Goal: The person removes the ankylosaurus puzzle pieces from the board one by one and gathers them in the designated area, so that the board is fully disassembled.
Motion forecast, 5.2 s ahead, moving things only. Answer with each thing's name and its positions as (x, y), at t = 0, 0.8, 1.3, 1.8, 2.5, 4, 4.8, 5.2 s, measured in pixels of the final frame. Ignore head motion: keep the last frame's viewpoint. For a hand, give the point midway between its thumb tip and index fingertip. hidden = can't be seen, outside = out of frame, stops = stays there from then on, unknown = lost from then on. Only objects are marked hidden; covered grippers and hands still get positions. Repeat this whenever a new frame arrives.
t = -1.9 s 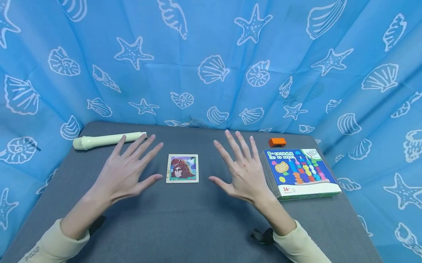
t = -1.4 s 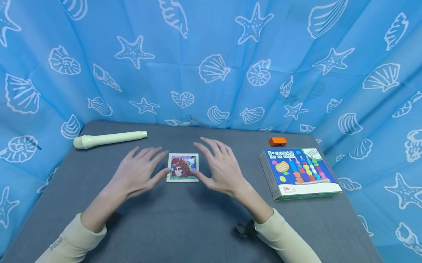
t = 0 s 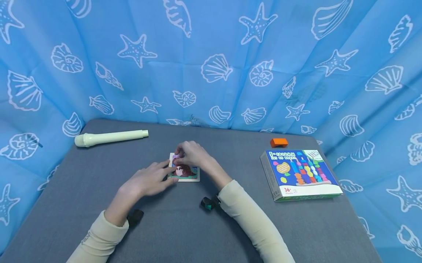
purple and maroon corner puzzle piece: (175, 158) (176, 158) (176, 158) (177, 157) (178, 158) (206, 151) hidden hidden
right hand: (179, 159) (179, 160) (179, 159) (180, 159) (181, 157) (212, 148) (195, 155) (186, 159)

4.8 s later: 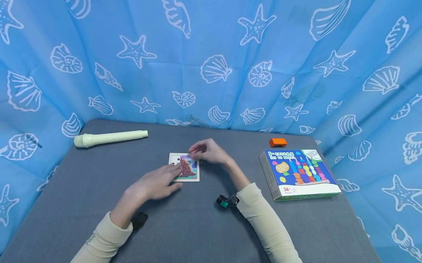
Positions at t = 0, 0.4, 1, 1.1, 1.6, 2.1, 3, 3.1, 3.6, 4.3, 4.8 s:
purple and maroon edge puzzle piece: (185, 159) (185, 159) (184, 159) (184, 159) (183, 158) (186, 157) (213, 149) (215, 150) (217, 151) hidden hidden
right hand: (194, 155) (185, 160) (183, 160) (183, 160) (184, 159) (187, 157) (217, 150) (219, 151) (221, 149) (213, 152) (198, 158)

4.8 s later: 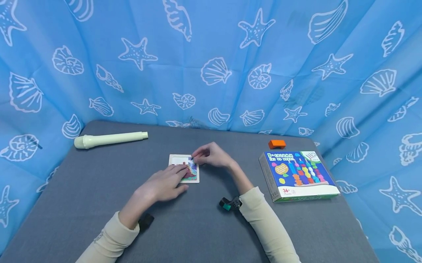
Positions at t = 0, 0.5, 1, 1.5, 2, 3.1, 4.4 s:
purple and white corner puzzle piece: (192, 161) (192, 160) (192, 160) (193, 158) (203, 156) (231, 152) hidden
right hand: (198, 159) (194, 163) (194, 163) (194, 160) (206, 156) (235, 151) (228, 151)

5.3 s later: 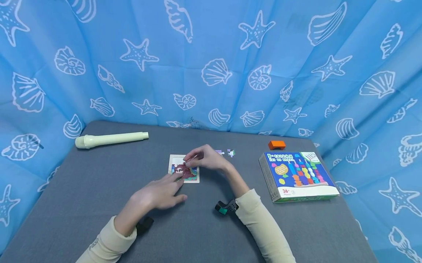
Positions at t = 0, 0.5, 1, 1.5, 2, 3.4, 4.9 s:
dinosaur face puzzle piece: (176, 169) (176, 169) (175, 169) (175, 169) (175, 168) (208, 165) hidden
right hand: (190, 163) (179, 166) (179, 168) (178, 167) (178, 168) (212, 163) (195, 166)

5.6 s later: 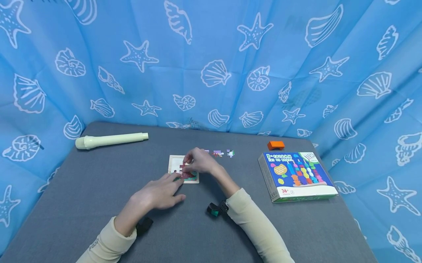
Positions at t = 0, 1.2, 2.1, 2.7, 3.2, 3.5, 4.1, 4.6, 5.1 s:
maroon center puzzle piece: (185, 169) (203, 167) (220, 166) stops
right hand: (187, 168) (208, 163) (225, 163) (222, 163) (210, 164) (199, 169) stops

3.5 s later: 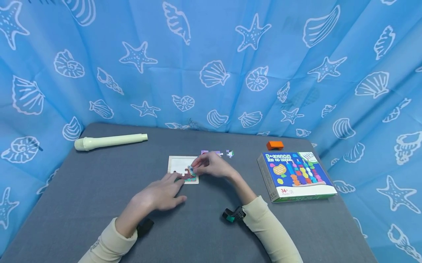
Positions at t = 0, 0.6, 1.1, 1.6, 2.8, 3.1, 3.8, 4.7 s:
blue and teal edge puzzle piece: (192, 170) (191, 170) (191, 168) (192, 168) (231, 167) stops
right hand: (198, 169) (193, 170) (193, 170) (195, 171) (235, 166) (235, 167) (227, 164) (193, 169)

